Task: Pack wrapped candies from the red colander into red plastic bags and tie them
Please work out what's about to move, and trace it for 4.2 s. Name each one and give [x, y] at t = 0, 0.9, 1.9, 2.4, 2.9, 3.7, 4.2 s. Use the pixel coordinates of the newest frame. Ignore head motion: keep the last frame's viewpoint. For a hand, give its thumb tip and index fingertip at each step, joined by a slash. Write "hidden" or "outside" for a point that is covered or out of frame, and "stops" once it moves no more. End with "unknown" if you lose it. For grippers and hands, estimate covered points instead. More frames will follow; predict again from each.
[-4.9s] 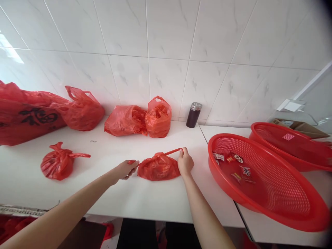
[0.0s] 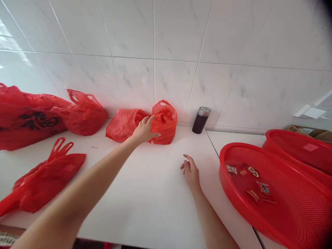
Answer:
red bag stuffed with plastic bags: [163, 124] [169, 134] [164, 130] [167, 125] stops
thin red plastic bag: hidden hidden [193, 142] [185, 160] [166, 211] [168, 199] [165, 190]
left hand: [159, 134]/[154, 118] [167, 150]/[161, 135] [155, 124]/[151, 121] [164, 138]/[163, 134] [178, 190]/[174, 194] [162, 189]/[163, 184] [162, 194]/[160, 181]
right hand: [186, 162]/[183, 157] [175, 139]/[176, 138] [212, 149]/[208, 147] [196, 175]/[195, 176] [191, 215]/[187, 232] [185, 197]/[182, 187] [182, 193]/[180, 190]

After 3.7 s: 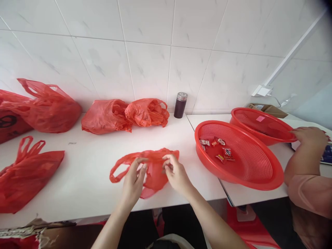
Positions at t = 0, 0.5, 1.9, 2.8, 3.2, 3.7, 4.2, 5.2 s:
thin red plastic bag: [151, 171] [148, 165] [156, 177] [162, 191] [165, 179] [168, 174] [165, 177] [169, 175]
red and white wrapped candies: [204, 144] [204, 144] [204, 144] [204, 144] [198, 136] [200, 126] [161, 176] [161, 175]
left hand: [145, 164]/[147, 161] [145, 167]/[144, 159] [137, 178]/[146, 163] [137, 180]/[144, 164] [143, 171]/[147, 157] [147, 169]/[147, 157] [146, 177]/[149, 156] [140, 185]/[138, 174]
right hand: [166, 167]/[163, 160] [162, 164]/[161, 162] [164, 167]/[156, 168] [214, 174]/[211, 159] [193, 139]/[194, 131] [197, 129]/[195, 128] [170, 168]/[161, 163] [205, 137]/[205, 135]

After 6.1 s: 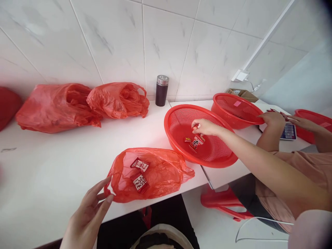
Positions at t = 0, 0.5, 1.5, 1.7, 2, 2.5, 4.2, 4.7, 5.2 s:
thin red plastic bag: [149, 174] [141, 177] [147, 177] [148, 178] [145, 178] [146, 177] [102, 161] [81, 173] [90, 181]
red and gold wrapped candies: [196, 129] [149, 172] [151, 172] [151, 172] [151, 172] [151, 172] hidden hidden hidden
red, black and yellow wrapped candies: [192, 143] [192, 143] [189, 143] [186, 133] [158, 162] [159, 163] hidden hidden hidden
left hand: [113, 196]/[109, 178] [108, 196]/[106, 176] [108, 195]/[105, 177] [108, 196]/[106, 178] [108, 194]/[105, 174] [105, 198]/[100, 177] unknown
right hand: [194, 131]/[193, 129] [153, 175]/[141, 171] [187, 144]/[186, 139] [184, 131]/[184, 125] [158, 165]/[151, 167] [188, 137]/[184, 130] [168, 95]/[160, 100] [134, 93]/[124, 87] [98, 120]/[91, 110]

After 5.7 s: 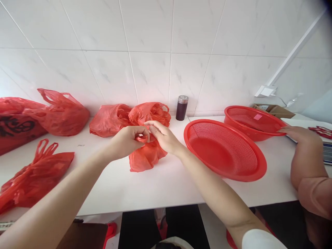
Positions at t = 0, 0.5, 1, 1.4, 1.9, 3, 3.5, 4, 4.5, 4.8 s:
thin red plastic bag: [146, 154] [145, 167] [140, 167] [146, 162] [147, 158] [143, 152] [137, 161] [90, 168] [56, 174] [87, 160]
left hand: [141, 143]/[146, 144] [134, 147]/[141, 144] [128, 150]/[132, 154] [138, 146]/[138, 150] [140, 152]/[137, 151] [133, 144]/[128, 139] [141, 145]/[140, 146] [102, 151]/[99, 152] [49, 158]/[48, 154] [111, 163]/[111, 162]
right hand: [151, 127]/[144, 125] [151, 141]/[151, 145] [158, 142]/[155, 144] [158, 142]/[157, 144] [162, 144]/[162, 145] [155, 129]/[154, 133] [149, 144]/[149, 144] [153, 151]/[151, 153] [151, 154]/[149, 155] [155, 143]/[153, 142]

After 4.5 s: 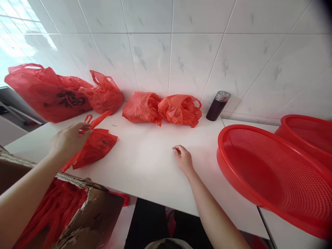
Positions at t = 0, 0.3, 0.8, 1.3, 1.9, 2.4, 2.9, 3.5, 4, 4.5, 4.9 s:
thin red plastic bag: [95, 147] [119, 141] stops
crumpled red plastic bag: hidden hidden hidden hidden [193, 141] [191, 186] [223, 204] [258, 205] [219, 191] [184, 179] [186, 186]
large red colander: [276, 177] [276, 177] [276, 177] [276, 177] [276, 177] [276, 177] [276, 177] [321, 166] outside stops
red colander with pink sticker: [309, 136] [309, 136] [309, 136] [309, 136] [309, 136] [309, 136] outside outside [237, 148] [240, 147] [240, 147]
left hand: [92, 132]/[92, 128] [137, 149]/[137, 148] [176, 133]/[179, 128] [184, 127]/[190, 116] [182, 123]/[186, 117] [202, 171]/[201, 170] [218, 187]/[215, 179] [259, 180]/[258, 177] unknown
right hand: [175, 150]/[173, 150] [181, 139]/[179, 138] [179, 132]/[176, 131] [193, 130]/[195, 122] [197, 152]/[196, 151] [236, 183]/[230, 167] outside outside [273, 189]/[272, 182] [187, 194]/[180, 188] [213, 197]/[199, 177]

